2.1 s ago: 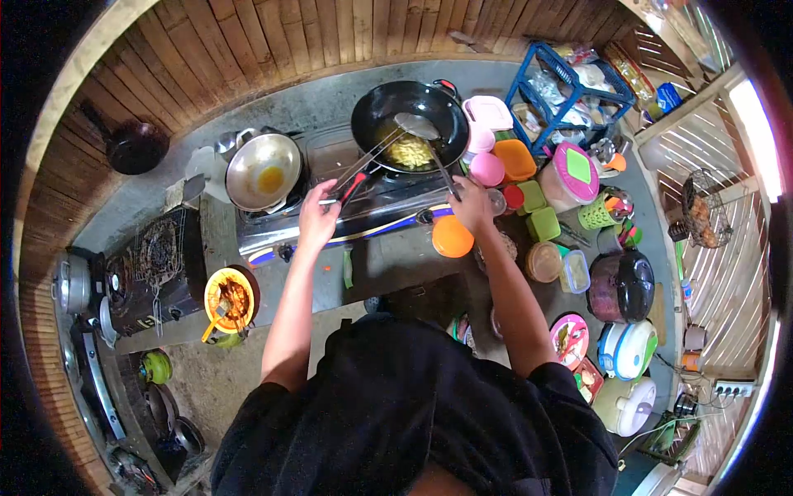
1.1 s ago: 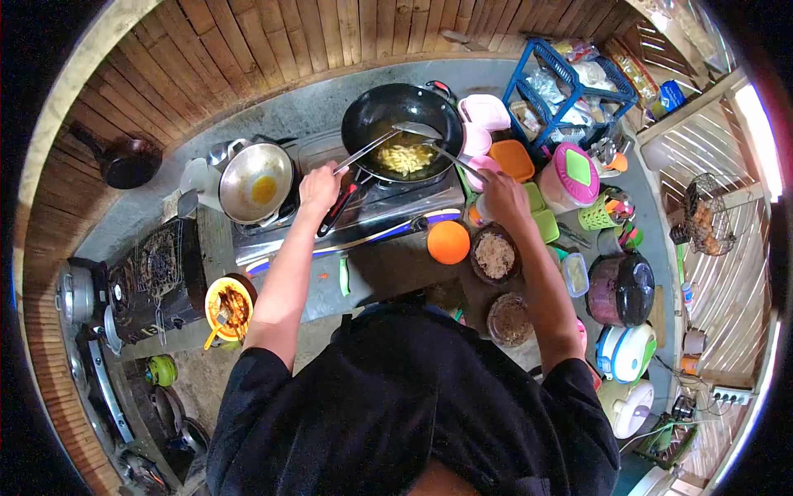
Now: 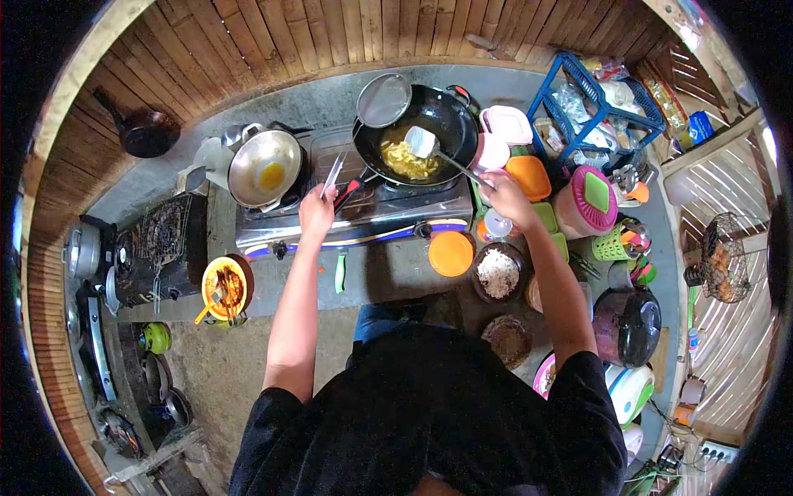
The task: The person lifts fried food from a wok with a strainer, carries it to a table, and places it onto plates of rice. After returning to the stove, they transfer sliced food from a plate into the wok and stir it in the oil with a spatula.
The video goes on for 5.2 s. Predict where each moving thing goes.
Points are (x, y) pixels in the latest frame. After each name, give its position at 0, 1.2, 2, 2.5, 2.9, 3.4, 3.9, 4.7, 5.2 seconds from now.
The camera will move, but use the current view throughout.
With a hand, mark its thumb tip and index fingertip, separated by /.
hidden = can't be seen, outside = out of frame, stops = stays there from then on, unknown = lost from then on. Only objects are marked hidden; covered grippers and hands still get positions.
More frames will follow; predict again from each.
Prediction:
wire mesh strainer: (382, 103) (402, 103) (407, 105) (402, 104) (405, 103) (401, 96) (401, 100) (391, 96) (386, 54)
long metal spatula: (447, 159) (459, 134) (456, 153) (453, 157) (454, 152) (463, 145) (438, 155) (463, 138) (467, 137)
left hand: (331, 182)/(330, 190) (350, 180)/(347, 190) (354, 181)/(351, 191) (356, 177)/(355, 189) (355, 179)/(354, 191) (352, 179)/(353, 189) (360, 181)/(358, 190) (349, 187)/(352, 197) (327, 178)/(329, 184)
right hand: (483, 183)/(481, 173) (487, 188)/(486, 164) (484, 198)/(483, 175) (482, 202)/(481, 182) (485, 199)/(484, 177) (487, 198)/(487, 177) (472, 206)/(469, 185) (483, 196)/(488, 176) (485, 192)/(489, 171)

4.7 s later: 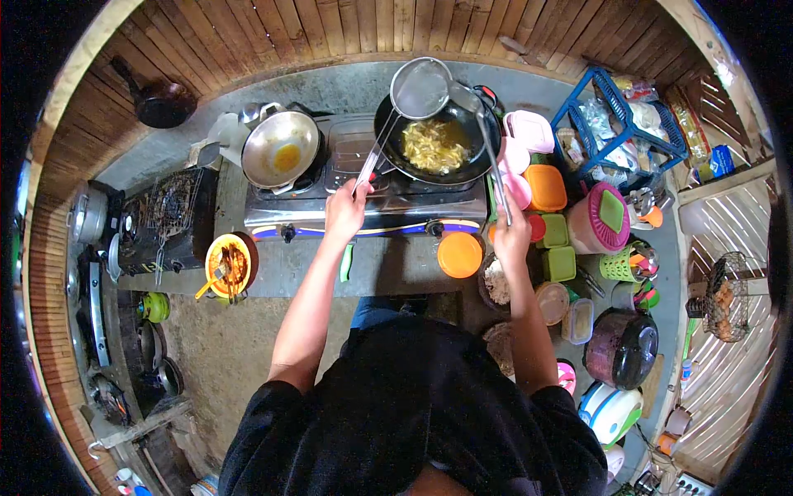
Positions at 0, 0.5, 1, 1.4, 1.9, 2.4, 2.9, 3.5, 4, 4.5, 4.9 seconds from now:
wire mesh strainer: (419, 91) (419, 47) (412, 108) (343, 94) (273, 159) (281, 154) stops
long metal spatula: (487, 143) (492, 142) (471, 153) (435, 141) (411, 134) (445, 141) (483, 152) (459, 162) (495, 145) (475, 142) (467, 147)
left hand: (366, 180)/(368, 189) (345, 169)/(346, 175) (348, 196)/(346, 201) (308, 206)/(306, 215) (270, 233)/(263, 239) (284, 235)/(269, 230) (287, 234)/(269, 227) (351, 204)/(331, 184) (372, 187)/(355, 181) (377, 188)/(355, 194) (379, 189)/(356, 197)
right hand: (501, 204)/(508, 184) (504, 200)/(510, 180) (489, 214)/(495, 194) (457, 204)/(456, 189) (430, 187)/(433, 175) (461, 195)/(464, 184) (502, 190)/(507, 182) (484, 185)/(482, 179) (520, 184)/(522, 172) (508, 175)/(507, 168) (495, 171)/(493, 168)

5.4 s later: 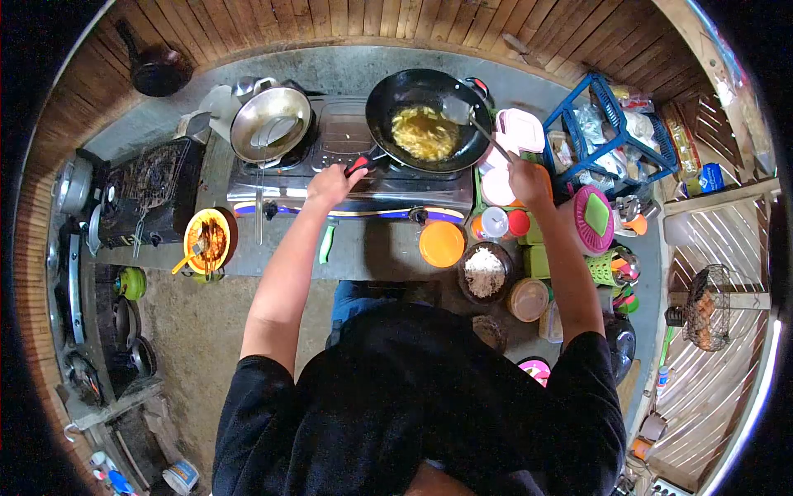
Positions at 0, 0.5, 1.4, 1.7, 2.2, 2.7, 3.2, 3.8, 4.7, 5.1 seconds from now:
long metal spatula: (481, 130) (453, 137) (483, 127) (464, 160) (469, 124) (466, 122) (449, 143) (460, 160) (446, 139) (477, 146)
right hand: (508, 161)/(508, 150) (490, 165)/(487, 158) (508, 155)/(510, 147) (497, 174)/(492, 168) (495, 152)/(492, 140) (501, 152)/(498, 138) (493, 165)/(487, 158) (501, 174)/(494, 165) (482, 162)/(476, 153) (510, 166)/(507, 158)

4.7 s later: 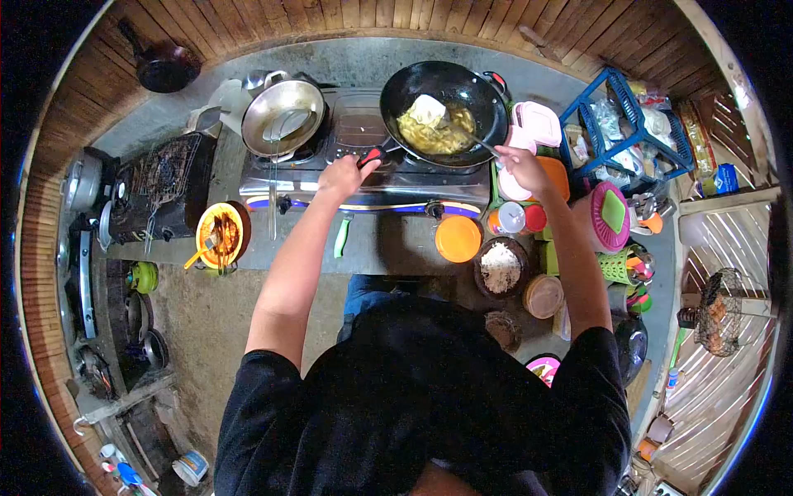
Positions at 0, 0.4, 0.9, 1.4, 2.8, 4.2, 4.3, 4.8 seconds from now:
long metal spatula: (463, 133) (494, 140) (499, 115) (469, 128) (478, 126) (475, 131) (489, 122) (477, 154)
right hand: (500, 156)/(493, 147) (528, 162)/(525, 153) (526, 146)/(525, 134) (508, 156)/(504, 147) (514, 159)/(509, 147) (513, 163)/(508, 153) (523, 155)/(517, 143) (517, 168)/(511, 160)

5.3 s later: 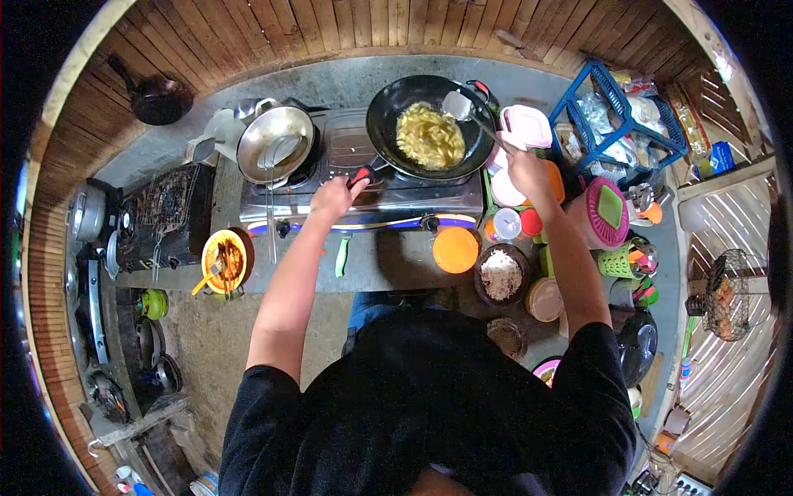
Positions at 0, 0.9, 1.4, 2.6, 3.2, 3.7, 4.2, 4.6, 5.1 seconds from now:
long metal spatula: (482, 125) (474, 163) (466, 128) (468, 165) (489, 146) (478, 129) (453, 154) (482, 122) (449, 139)
right hand: (507, 153)/(505, 142) (501, 173)/(494, 160) (499, 155)/(494, 139) (504, 177)/(498, 168) (523, 165)/(520, 153) (507, 158)/(503, 144) (491, 174)/(487, 166) (511, 157)/(508, 140) (493, 169)/(488, 155)

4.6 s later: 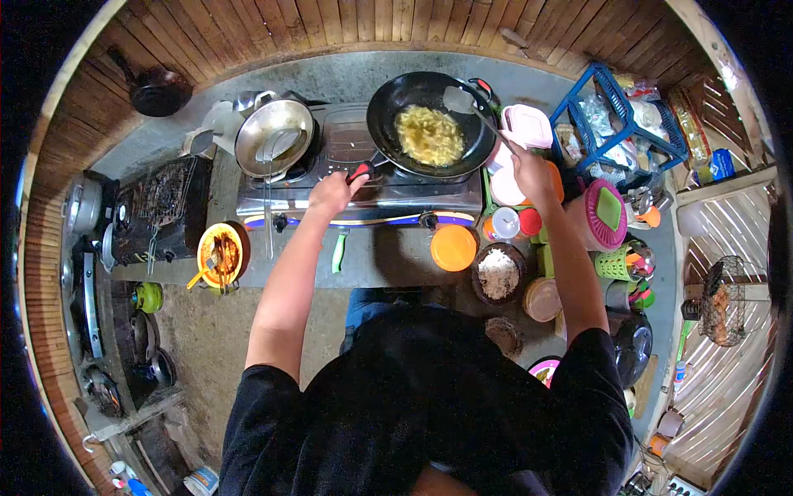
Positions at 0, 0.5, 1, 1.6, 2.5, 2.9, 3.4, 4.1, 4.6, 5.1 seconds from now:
long metal spatula: (484, 120) (450, 136) (455, 134) (488, 126) (488, 143) (454, 143) (474, 147) (471, 137) (476, 144) (434, 164)
yellow sliced food: (429, 136) (423, 141) (431, 136) (427, 136) (430, 134) (422, 142) (430, 134) (430, 134) (420, 136) (413, 137)
left hand: (367, 174)/(345, 182) (367, 175)/(344, 182) (366, 174)/(344, 182) (366, 174)/(345, 181) (366, 174)/(344, 181) (366, 174)/(344, 181) (366, 175)/(344, 181) (366, 175)/(344, 181) (361, 183)/(350, 175) (360, 189)/(360, 167)
right hand: (513, 157)/(509, 139) (494, 168)/(489, 154) (491, 158)/(489, 148) (513, 158)/(512, 144) (516, 168)/(514, 156) (497, 169)/(495, 161) (499, 166)/(496, 156) (497, 163)/(494, 153) (490, 185)/(494, 170) (461, 194)/(463, 185)

